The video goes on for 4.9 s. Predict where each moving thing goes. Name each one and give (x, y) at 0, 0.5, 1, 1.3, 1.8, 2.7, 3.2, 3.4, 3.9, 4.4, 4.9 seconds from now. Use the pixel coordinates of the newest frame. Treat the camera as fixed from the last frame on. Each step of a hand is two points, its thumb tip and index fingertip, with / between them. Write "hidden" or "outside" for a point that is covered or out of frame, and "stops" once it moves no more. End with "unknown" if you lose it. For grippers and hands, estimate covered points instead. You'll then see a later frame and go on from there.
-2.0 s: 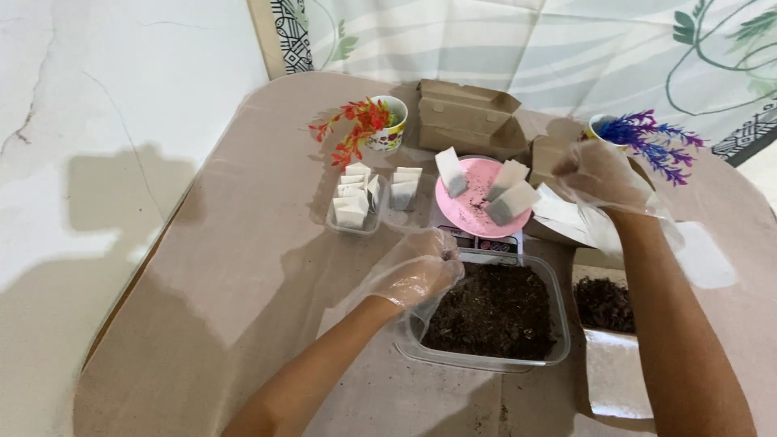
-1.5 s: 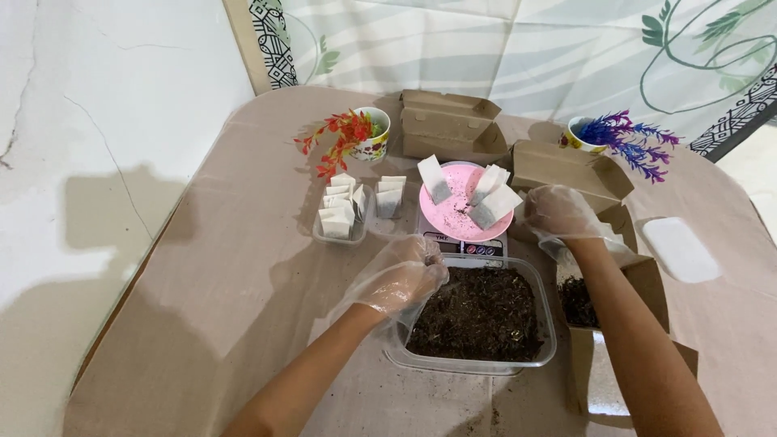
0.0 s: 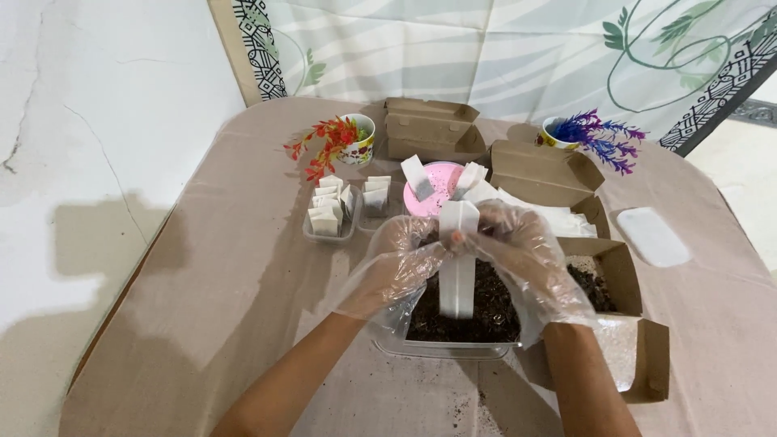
white paper tea bag: (458, 255) (450, 248) (435, 230) (443, 227) (458, 246) (459, 249) (467, 255) (464, 245) (459, 247) (461, 241) (472, 231)
left hand: (440, 226)/(457, 221) (437, 234)/(428, 249) (431, 219)/(419, 220) (423, 241)/(422, 219) (419, 224)/(431, 213) (441, 219)/(464, 215) (457, 255)/(461, 248) (450, 249)/(458, 251) (452, 248)/(458, 248) (446, 231)/(443, 226) (463, 239)/(456, 241)
right hand: (456, 218)/(460, 212) (494, 215)/(488, 189) (447, 250)/(434, 233) (453, 236)/(457, 233) (465, 228)/(474, 225) (463, 237)/(474, 226) (478, 237)/(475, 231) (484, 237)/(486, 227) (478, 232)/(478, 223) (476, 240)/(484, 232) (477, 233)/(478, 232)

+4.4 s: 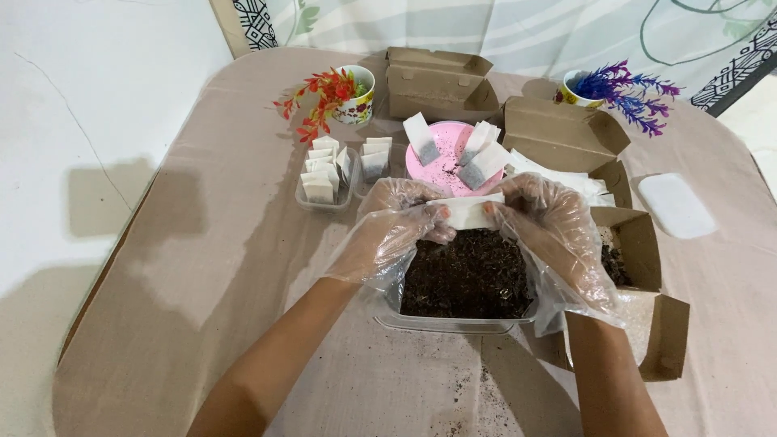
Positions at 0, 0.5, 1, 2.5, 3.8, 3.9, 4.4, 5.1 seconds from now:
white paper tea bag: (466, 211) (480, 200) (472, 196) (473, 182) stops
left hand: (450, 200)/(447, 194) (469, 209)/(461, 212) (466, 199)/(461, 190) (433, 200)/(454, 187) (462, 210)/(464, 188) (469, 215)/(466, 187) (471, 211)/(471, 192) (467, 212)/(469, 194)
right hand: (484, 210)/(493, 201) (485, 203)/(487, 201) (471, 220)/(477, 205) (477, 203)/(483, 196) (473, 212)/(480, 204) (472, 209)/(480, 202) (472, 203)/(479, 202) (479, 203)/(484, 200)

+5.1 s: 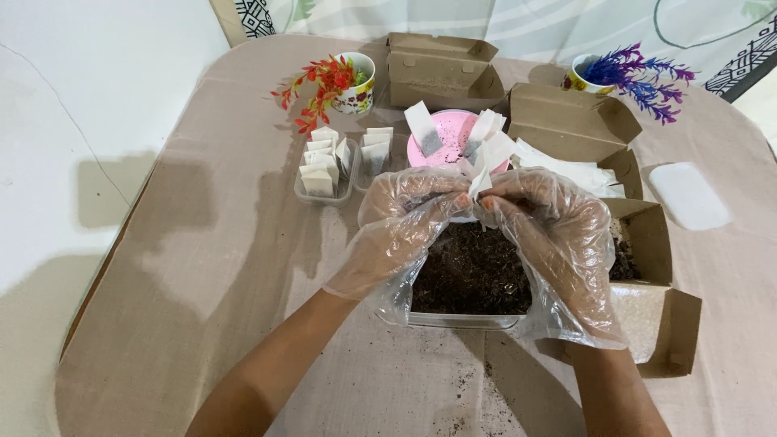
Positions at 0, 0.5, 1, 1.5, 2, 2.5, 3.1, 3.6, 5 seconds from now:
white paper tea bag: (478, 178) (477, 174) (476, 174) (476, 174) (480, 176) (481, 176) (476, 175) (473, 173) (469, 191)
left hand: (470, 208)/(472, 188) (466, 212)/(468, 188) (467, 209)/(463, 196) (468, 202)/(467, 188) (475, 208)/(473, 198) (479, 211)/(474, 198) (478, 209)/(474, 192) (476, 205)/(470, 194) (441, 205)/(454, 177)
right hand: (484, 198)/(489, 195) (475, 206)/(485, 195) (481, 202)/(489, 196) (476, 209)/(486, 196) (486, 200)/(488, 202) (485, 196)/(487, 202) (468, 212)/(487, 180) (469, 208)/(481, 199) (489, 213)/(500, 187)

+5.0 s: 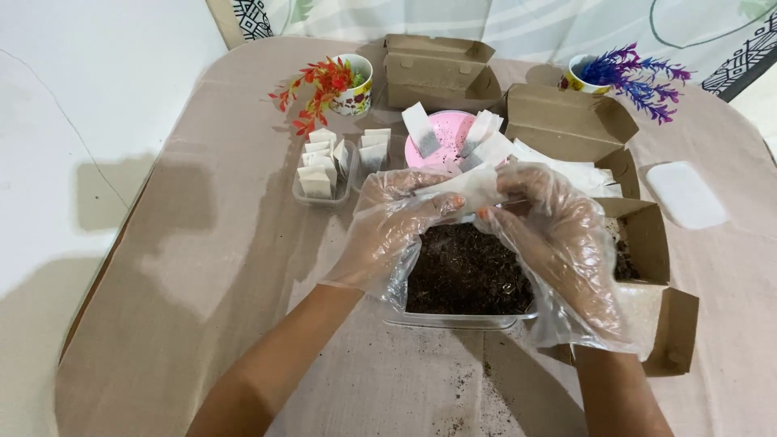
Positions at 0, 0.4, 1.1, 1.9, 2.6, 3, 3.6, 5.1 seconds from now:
white paper tea bag: (465, 191) (475, 195) (498, 195) (462, 187) (433, 169) stops
left hand: (437, 205)/(450, 176) (454, 217)/(462, 185) (421, 203)/(435, 196) (437, 188)/(445, 186) (412, 178)/(411, 174) (414, 177)/(410, 178) (410, 178)/(407, 179) (417, 184)/(412, 182)
right hand: (486, 213)/(496, 187) (492, 200)/(507, 197) (486, 209)/(489, 186) (487, 205)/(486, 208) (440, 265)/(429, 267) (419, 279)/(412, 256) (439, 236)/(432, 243) (430, 280)/(424, 252)

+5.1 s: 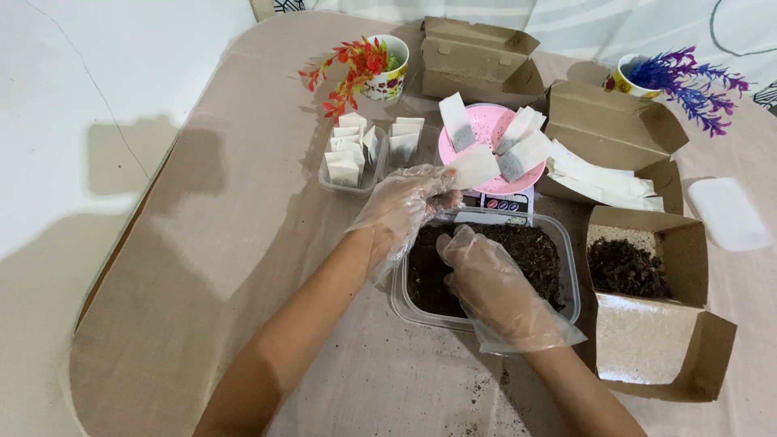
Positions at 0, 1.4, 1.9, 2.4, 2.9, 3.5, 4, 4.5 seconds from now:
white paper tea bag: (471, 168) (512, 224) (512, 227) (492, 200) (481, 192) stops
left hand: (452, 182)/(447, 179) (490, 220)/(496, 219) (492, 222)/(496, 221) (475, 197)/(475, 206) (465, 190)/(463, 190) stops
right hand: (453, 281)/(450, 252) (550, 228)/(542, 216) (561, 231)/(544, 221) (566, 236)/(534, 224) (496, 255)/(489, 254) (473, 271)/(453, 247) (446, 277)/(438, 257) (495, 268)/(479, 249)

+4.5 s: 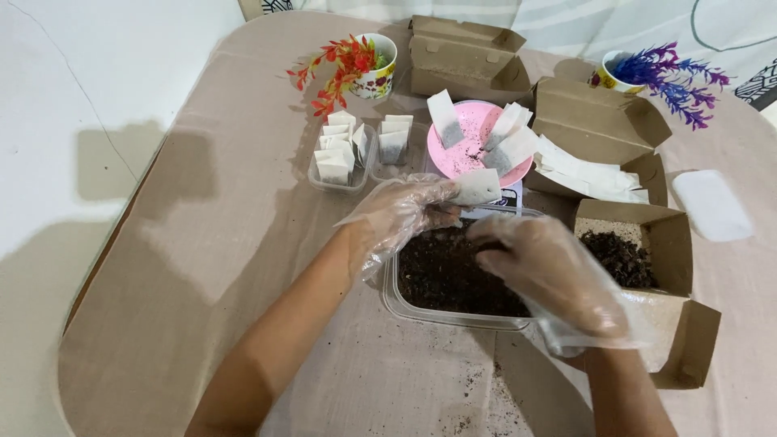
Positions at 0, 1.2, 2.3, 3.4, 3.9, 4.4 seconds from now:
white paper tea bag: (474, 187) (488, 208) (477, 195) (499, 200) (520, 199) (519, 194)
left hand: (454, 184)/(453, 185) (469, 204)/(475, 208) (458, 189)/(466, 194) (480, 195)/(491, 198) (479, 218)/(487, 213) (465, 215)/(486, 205)
right hand: (484, 261)/(468, 243) (545, 225)/(524, 218) (506, 247)/(496, 233) (504, 231)/(504, 212) (537, 206)/(548, 191) (507, 221)/(512, 192)

